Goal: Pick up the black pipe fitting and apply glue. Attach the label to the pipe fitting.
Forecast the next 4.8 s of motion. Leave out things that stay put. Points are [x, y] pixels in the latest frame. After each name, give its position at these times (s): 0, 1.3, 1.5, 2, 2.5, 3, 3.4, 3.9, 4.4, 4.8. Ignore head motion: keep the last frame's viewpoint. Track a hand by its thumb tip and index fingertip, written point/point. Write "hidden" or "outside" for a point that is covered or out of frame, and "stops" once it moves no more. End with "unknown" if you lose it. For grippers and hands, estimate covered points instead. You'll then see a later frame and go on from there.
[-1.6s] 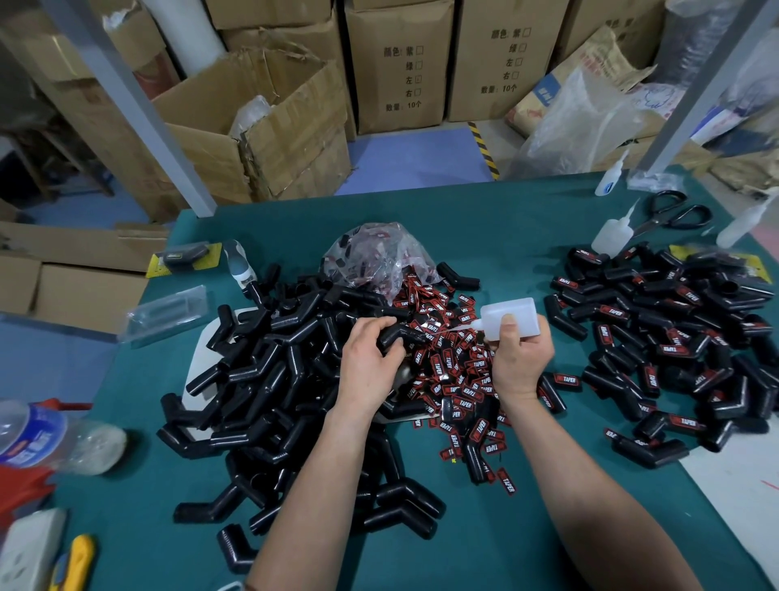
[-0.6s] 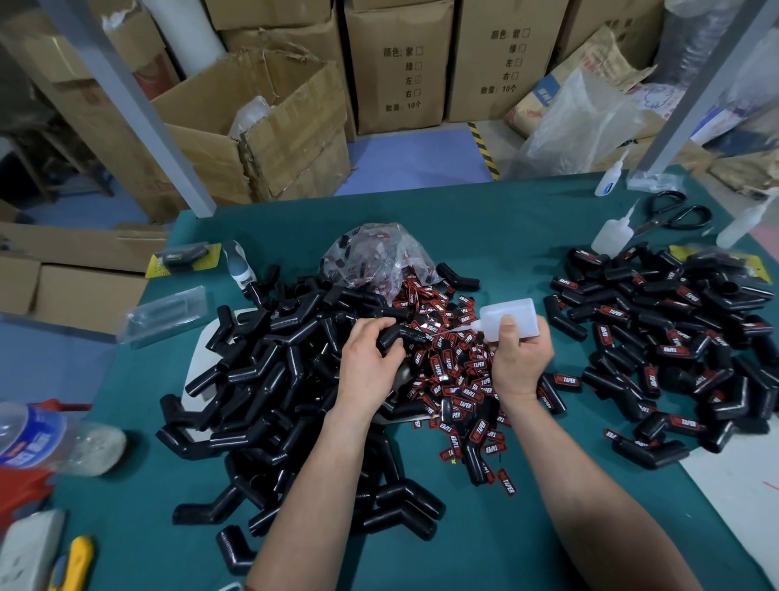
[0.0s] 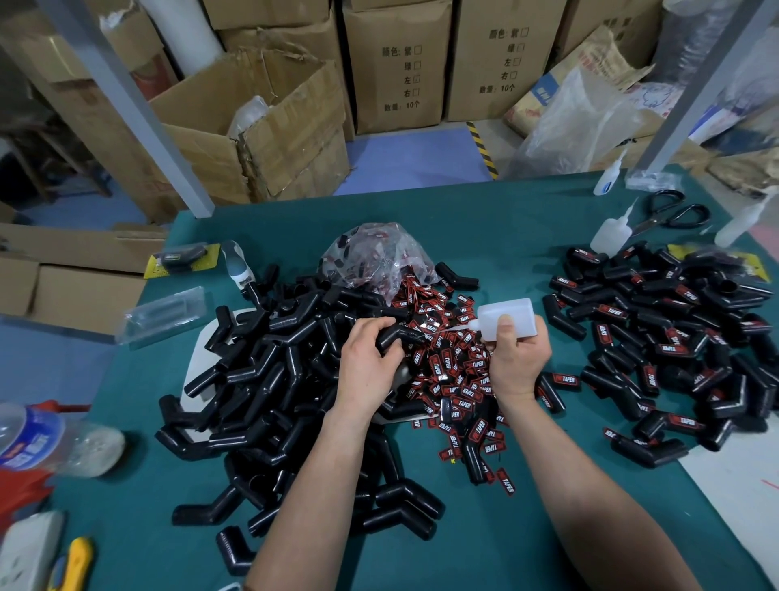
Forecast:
white squeeze glue bottle: [505, 319] [505, 319] [505, 320] [507, 318] [513, 306] [511, 299] [501, 309] stops
black elbow pipe fitting: [398, 333] [397, 332] [397, 332] [398, 333] [401, 330] [404, 335] [402, 327] [397, 327] [406, 321] [421, 326]
left hand: [397, 341]/[392, 320] [395, 342]/[392, 319] [393, 342]/[392, 320] [396, 343]/[394, 320] [397, 339]/[395, 319] [404, 345]/[404, 329] [404, 335]/[397, 318] [401, 335]/[394, 316] [406, 330]/[404, 304] [428, 342]/[422, 310]
right hand: [509, 316]/[510, 322] [509, 317]/[508, 323] [508, 317]/[507, 323] [510, 315]/[511, 322] [514, 305]/[515, 301] [508, 307]/[517, 289] [493, 317]/[517, 296] [462, 341]/[466, 335] [457, 319]/[458, 309] [467, 317]/[467, 312]

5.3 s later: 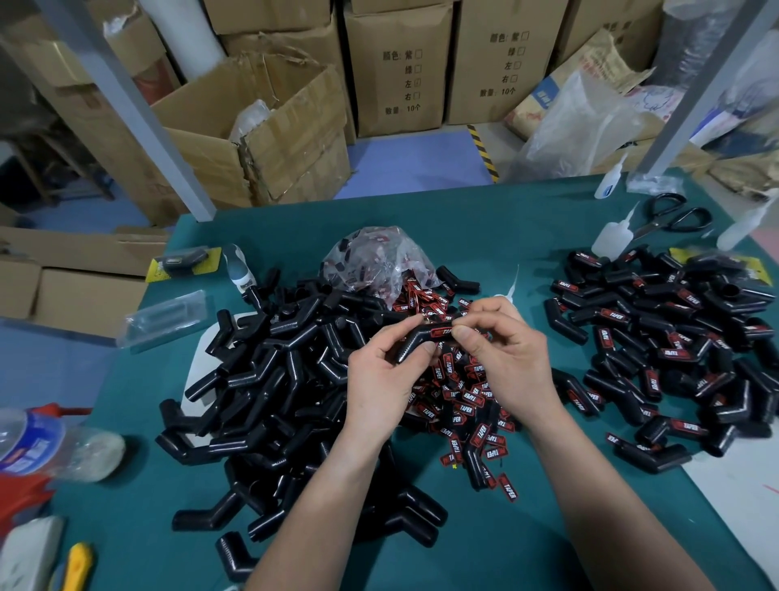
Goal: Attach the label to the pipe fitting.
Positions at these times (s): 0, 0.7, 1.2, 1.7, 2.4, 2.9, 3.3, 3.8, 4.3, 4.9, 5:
black elbow pipe fitting: [421, 335] [420, 335] [417, 335] [417, 333] [418, 332] [413, 340] [410, 345] stops
small red and black label: [442, 331] [438, 332] [435, 334] [433, 331] [436, 331] [426, 339] [424, 344] stops
left hand: [430, 343]/[425, 312] [435, 339]/[425, 307] [428, 341]/[426, 317] [428, 336]/[424, 312] [424, 340]/[422, 324] [419, 349]/[417, 331] [416, 353]/[411, 334] [423, 355]/[416, 335] [423, 352]/[419, 333] [422, 349]/[417, 329] [422, 349]/[414, 323]
right hand: [453, 331]/[452, 322] [450, 334]/[450, 326] [448, 337]/[447, 327] [437, 332]/[437, 309] [435, 332]/[439, 311] [431, 343]/[433, 323] [429, 350]/[430, 327] stops

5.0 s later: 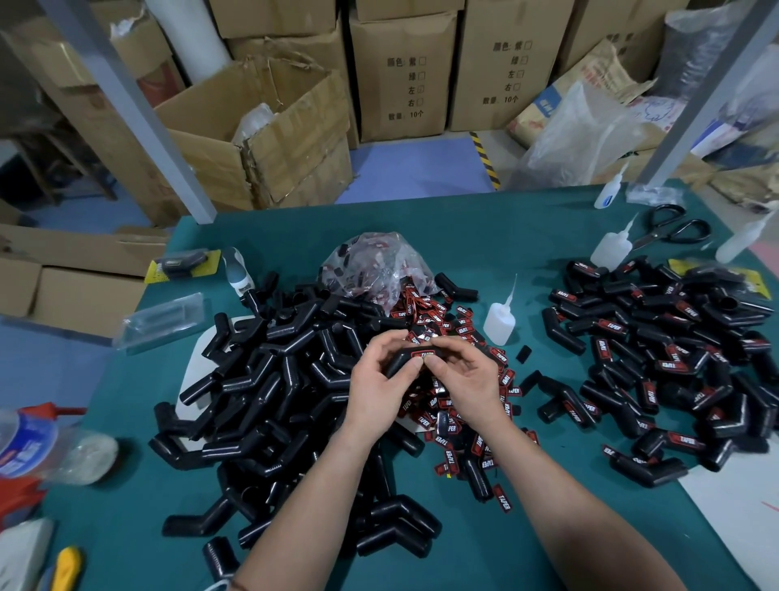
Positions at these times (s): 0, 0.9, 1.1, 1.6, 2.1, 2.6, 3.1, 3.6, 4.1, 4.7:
left hand: [418, 357]/[410, 331] [416, 358]/[419, 349] [418, 359]/[421, 350] [418, 358]/[422, 346] [416, 360]/[418, 347] [413, 362]/[419, 348] [414, 361]/[420, 348] [414, 364]/[421, 349] [412, 366]/[424, 352] [424, 366]/[430, 349]
right hand: [428, 358]/[432, 336] [428, 357]/[425, 338] [430, 358]/[426, 346] [430, 358]/[428, 344] [431, 359]/[428, 347] [439, 356]/[433, 345] [430, 361]/[429, 341] [431, 356]/[433, 333] [435, 360]/[433, 354] [430, 357]/[430, 358]

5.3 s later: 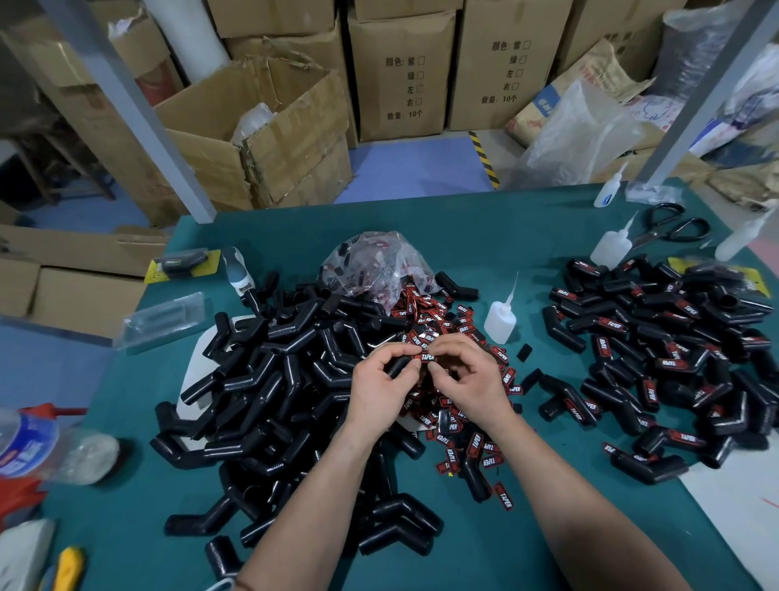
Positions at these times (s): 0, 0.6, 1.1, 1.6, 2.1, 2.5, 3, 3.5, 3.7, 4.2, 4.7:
black elbow pipe fitting: [409, 361] [407, 346] [407, 341] [415, 343] [414, 342] [424, 335] [433, 337] [438, 339] [436, 341] [433, 339] [427, 344]
small red and black label: [427, 357] [423, 352] [423, 361] [423, 368] [419, 369] [415, 360] [415, 357] [419, 355] [416, 354] [412, 347] [410, 349]
left hand: [415, 362]/[420, 350] [417, 357]/[393, 321] [415, 356]/[410, 337] [418, 356]/[420, 338] [414, 353]/[418, 335] [409, 348]/[414, 339] [419, 363]/[416, 339] [421, 364]/[414, 341] [420, 364]/[411, 341] [415, 356]/[407, 336] [413, 354]/[409, 327]
right hand: [431, 363]/[429, 350] [426, 358]/[427, 343] [426, 356]/[426, 344] [422, 352]/[417, 341] [423, 351]/[414, 343] [422, 351]/[421, 333] [425, 350]/[428, 326] [430, 344]/[431, 333] [426, 346]/[427, 334] [422, 349]/[423, 341] [426, 353]/[429, 319]

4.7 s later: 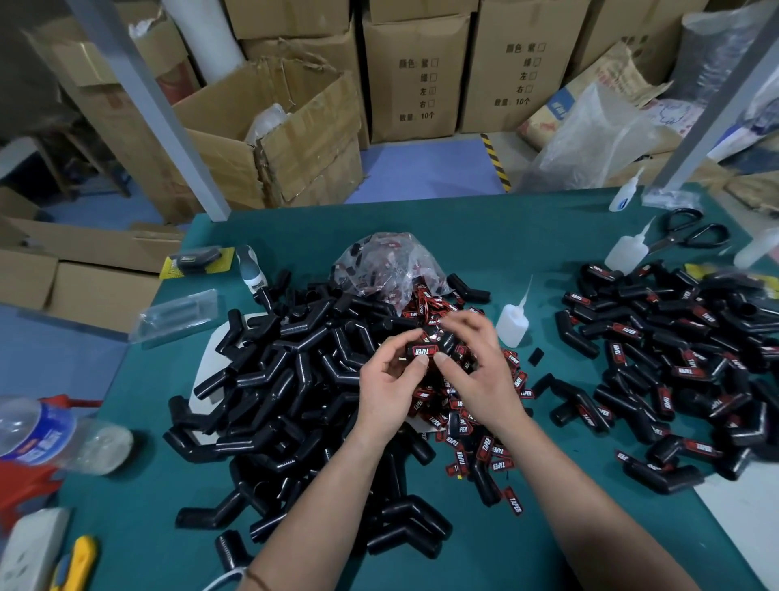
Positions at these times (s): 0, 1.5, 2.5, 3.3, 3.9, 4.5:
black elbow pipe fitting: [439, 345] [432, 355] [446, 343] [426, 348] [420, 363] [472, 378]
small red and black label: [422, 350] [419, 347] [430, 347] [440, 350] [440, 357] [488, 372]
left hand: [425, 355]/[421, 328] [416, 350]/[408, 335] [426, 354]/[421, 340] [426, 360]/[414, 345] [428, 361]/[429, 349] [395, 349]/[403, 331]
right hand: [438, 354]/[442, 320] [429, 364]/[434, 343] [445, 352]/[457, 308] [439, 355]/[441, 328] [447, 356]/[443, 345] [477, 380]/[480, 371]

